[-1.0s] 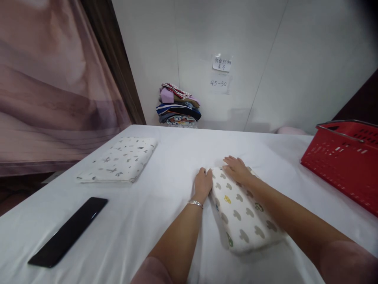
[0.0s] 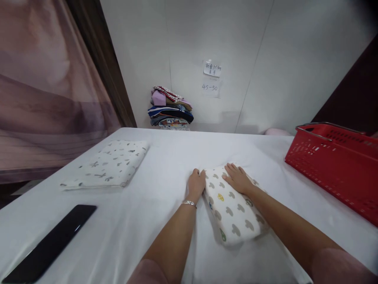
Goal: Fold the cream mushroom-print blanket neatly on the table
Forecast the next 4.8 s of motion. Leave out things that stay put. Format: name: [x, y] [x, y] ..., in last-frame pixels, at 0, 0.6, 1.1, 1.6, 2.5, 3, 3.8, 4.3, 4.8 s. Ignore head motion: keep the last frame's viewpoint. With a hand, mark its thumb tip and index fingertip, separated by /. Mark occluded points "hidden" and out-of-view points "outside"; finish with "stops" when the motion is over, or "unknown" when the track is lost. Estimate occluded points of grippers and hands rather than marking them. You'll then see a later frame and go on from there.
cream mushroom-print blanket: [233, 200] [233, 199] [237, 196] [232, 193] [235, 197] [237, 198] [236, 198] [237, 200] [238, 193]
left hand: [203, 171]/[202, 176] [203, 171]/[202, 175] [204, 172]/[202, 171] [195, 188]/[195, 195] [199, 194]/[197, 193] [201, 211]/[210, 196] [221, 216]/[226, 198] [217, 202]/[215, 192] [229, 223]/[223, 219]
right hand: [224, 177]/[224, 168] [231, 176]/[232, 168] [270, 204]/[270, 192] unknown

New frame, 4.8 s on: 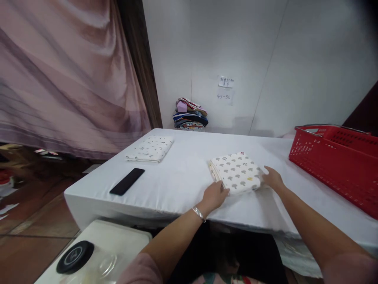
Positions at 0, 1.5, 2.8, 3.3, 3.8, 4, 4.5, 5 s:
left hand: [224, 185]/[221, 186] [211, 162]/[212, 161] [210, 162]/[211, 161] [207, 162]/[209, 159] unknown
right hand: [261, 170]/[260, 163] [222, 194]/[218, 182] [224, 195]/[217, 186] stops

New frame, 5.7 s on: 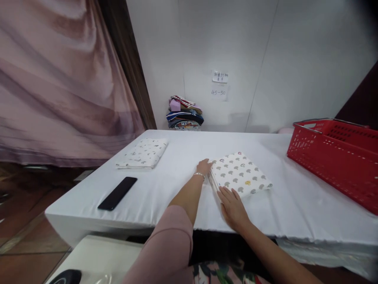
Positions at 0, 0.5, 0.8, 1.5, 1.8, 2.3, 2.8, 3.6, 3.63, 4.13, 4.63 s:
left hand: [211, 163]/[209, 160] [205, 168]/[206, 167] [213, 196]/[215, 197] [222, 186]/[216, 190] [216, 187]/[214, 190] [217, 184]/[214, 190] [214, 187]/[218, 187] [215, 184]/[214, 187] [215, 185]/[214, 187] [211, 179]/[212, 182] [215, 174]/[212, 177]
right hand: [223, 203]/[216, 193] [234, 202]/[223, 196] [265, 196]/[255, 190] [260, 183]/[259, 179] [258, 185]/[257, 180] [239, 191]/[236, 182] [220, 193]/[217, 183] [226, 187]/[225, 177] [226, 187]/[226, 176] [220, 196]/[214, 188] [220, 202]/[212, 189]

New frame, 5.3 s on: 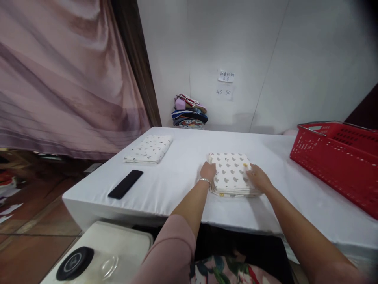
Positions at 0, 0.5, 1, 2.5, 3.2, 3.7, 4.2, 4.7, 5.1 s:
left hand: [214, 164]/[210, 166] [213, 163]/[209, 162] [222, 166]/[217, 159] [227, 180]/[225, 173] [227, 181]/[225, 173] [236, 188]/[237, 183] [237, 185]/[236, 188] stops
right hand: [246, 173]/[247, 166] [243, 178]/[242, 170] [247, 172]/[248, 166] [263, 191]/[260, 189] [263, 193]/[260, 190] [262, 192]/[260, 186] [262, 192]/[259, 187] [263, 191]/[261, 186] [256, 187]/[251, 184]

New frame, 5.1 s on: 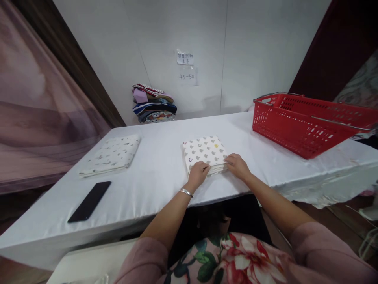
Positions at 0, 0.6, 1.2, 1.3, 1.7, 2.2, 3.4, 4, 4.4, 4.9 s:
left hand: [209, 167]/[210, 170] [207, 172]/[207, 173] [202, 174]/[203, 175] [202, 175]/[203, 175] [204, 166]/[204, 169] [201, 167]/[201, 170] [200, 153]/[192, 148] [196, 146]/[188, 143] stops
right hand: [228, 163]/[224, 162] [233, 166]/[230, 165] [235, 168]/[230, 165] [235, 168]/[230, 165] [234, 169]/[231, 166] [223, 157]/[218, 155] [208, 146]/[211, 140] [209, 147]/[211, 141] [206, 145]/[209, 140] [207, 155]/[209, 149]

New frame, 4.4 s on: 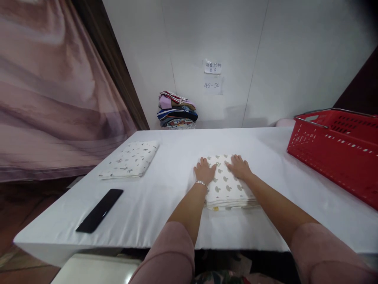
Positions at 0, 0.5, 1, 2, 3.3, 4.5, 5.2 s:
left hand: [215, 164]/[207, 159] [215, 165]/[206, 159] [209, 171]/[203, 163] [205, 203]/[208, 205] [208, 203]/[208, 201] [208, 198]/[209, 193] [206, 197]/[203, 187]
right hand: [228, 163]/[231, 157] [228, 177]/[230, 169] [229, 180]/[231, 171] [214, 205]/[209, 200] [215, 201]/[210, 198] [217, 209]/[210, 202] [252, 187]/[256, 180]

